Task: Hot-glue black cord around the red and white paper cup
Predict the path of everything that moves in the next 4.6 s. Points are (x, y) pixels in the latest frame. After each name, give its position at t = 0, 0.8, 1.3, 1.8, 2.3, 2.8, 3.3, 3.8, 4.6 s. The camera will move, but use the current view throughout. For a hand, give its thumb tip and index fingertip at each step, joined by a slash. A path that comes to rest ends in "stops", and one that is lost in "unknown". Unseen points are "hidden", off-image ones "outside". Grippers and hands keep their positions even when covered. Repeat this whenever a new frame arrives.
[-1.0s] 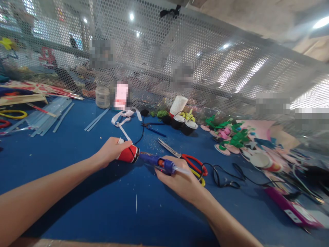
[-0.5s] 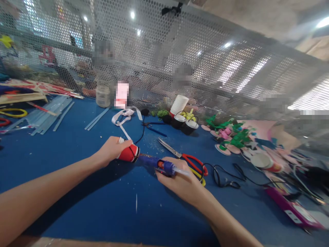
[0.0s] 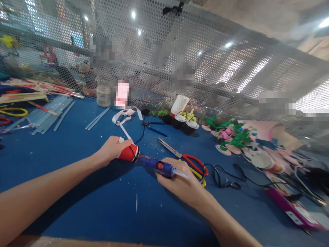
blue hot glue gun: (159, 166) (162, 161) (164, 158) (162, 155) (161, 153) (160, 153) (162, 158) (161, 161) (159, 165)
right hand: (162, 171)/(167, 178) (163, 167)/(170, 173) (162, 164)/(172, 170) (163, 162)/(170, 167) (162, 160)/(168, 164) (161, 160)/(168, 164) (163, 164)/(169, 169) (164, 168)/(170, 173) (164, 172)/(170, 177)

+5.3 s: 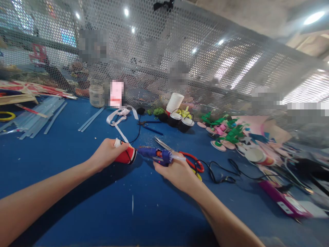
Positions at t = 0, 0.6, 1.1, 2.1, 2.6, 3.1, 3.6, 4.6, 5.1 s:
red and white paper cup: (125, 154) (125, 154) (125, 153) (125, 153) (125, 153) (125, 152) (125, 150) (130, 155) (131, 155)
blue hot glue gun: (158, 155) (157, 162) (155, 166) (158, 151) (180, 127) (172, 139) (182, 143) stops
black cord: (138, 137) (138, 136) (139, 136) (138, 136) (138, 135) (137, 134) (135, 132) (145, 145) (144, 144)
right hand: (159, 162)/(167, 166) (160, 168)/(166, 173) (162, 172)/(166, 178) (156, 160)/(162, 167) (174, 131)/(174, 137) (168, 135)/(171, 141) (127, 151)/(129, 153) (145, 136)/(143, 134) (144, 139)/(140, 137)

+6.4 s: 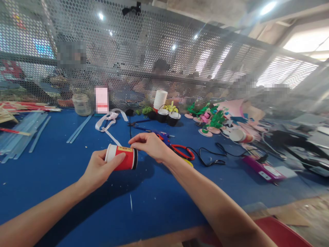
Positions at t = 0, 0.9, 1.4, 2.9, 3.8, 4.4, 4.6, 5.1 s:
red and white paper cup: (122, 158) (119, 157) (120, 158) (128, 172) (126, 168) (123, 162) (121, 161) (118, 162)
blue hot glue gun: (165, 138) (165, 138) (165, 138) (165, 138) (165, 138) (162, 128) (159, 130) (153, 161)
left hand: (126, 158)/(125, 157) (124, 150)/(125, 150) (122, 144)/(128, 151) (135, 167)/(134, 176) (134, 164)/(132, 172) (128, 154)/(126, 163) (128, 155)/(121, 167) (126, 154)/(120, 162)
right hand: (132, 145)/(129, 144) (131, 158)/(135, 161) (134, 159)/(139, 162) (142, 126)/(142, 132) (142, 112)/(144, 117) (163, 133)/(164, 130) (159, 137)/(159, 140) (150, 171)/(154, 174)

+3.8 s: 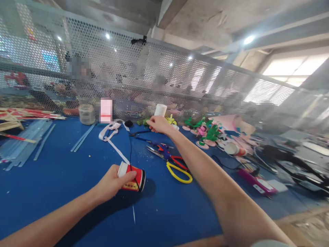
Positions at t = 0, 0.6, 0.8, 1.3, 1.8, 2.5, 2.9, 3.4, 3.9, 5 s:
red and white paper cup: (132, 178) (127, 171) (127, 170) (123, 171) stops
blue hot glue gun: (161, 148) (165, 140) (166, 143) (158, 171) (156, 176) (156, 177) (156, 175) (156, 172) (157, 173) (157, 176)
left hand: (139, 173)/(137, 182) (133, 163)/(131, 173) (133, 165)/(125, 176) (130, 163)/(124, 171) (130, 162)/(126, 170) (129, 162)/(126, 169) (129, 163)/(127, 170) stops
right hand: (146, 123)/(147, 128) (164, 144)/(165, 141) (161, 148)/(161, 151) (153, 181)/(157, 184) (154, 183)/(158, 188) (154, 184)/(158, 189) (154, 181)/(158, 187) (154, 179)/(158, 185) (154, 179)/(157, 185) (155, 183)/(159, 189)

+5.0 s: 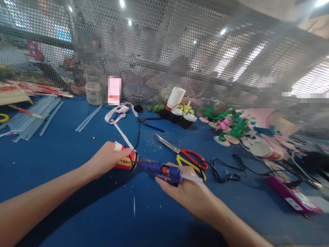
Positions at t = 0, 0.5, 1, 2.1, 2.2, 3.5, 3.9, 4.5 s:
blue hot glue gun: (164, 171) (165, 170) (163, 173) (165, 165) (163, 165) (164, 156) (162, 156) (165, 161)
right hand: (159, 176)/(163, 183) (161, 174)/(166, 182) (161, 177)/(165, 185) (161, 172)/(170, 183) (161, 170)/(168, 180) (162, 166)/(168, 177) (161, 165)/(167, 175) (162, 168)/(169, 177)

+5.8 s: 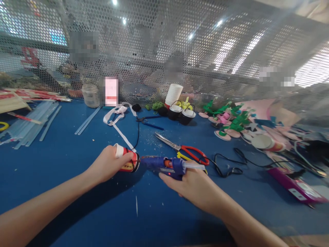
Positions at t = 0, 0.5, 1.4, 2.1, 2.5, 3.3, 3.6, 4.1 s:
red and white paper cup: (127, 159) (127, 159) (127, 160) (127, 156) (125, 150) (127, 148) (130, 137) (134, 127)
blue hot glue gun: (167, 165) (166, 169) (164, 159) (167, 142) (178, 124) (183, 136) (183, 136) hidden
black cord: (138, 140) (138, 140) (138, 140) (138, 138) (137, 134) (134, 135) (138, 126) (146, 126)
left hand: (135, 154)/(122, 164) (133, 154)/(122, 164) (135, 155)/(122, 166) (134, 153)/(127, 163) (132, 151)/(124, 160) (135, 152)/(129, 160) (140, 141)/(134, 151) (143, 130)/(140, 135)
right hand: (164, 172)/(173, 181) (164, 175)/(170, 184) (161, 168)/(169, 176) (161, 154)/(166, 156) (175, 126)/(175, 135) (142, 136)/(146, 140) (141, 134)/(141, 138) (149, 120)/(150, 123)

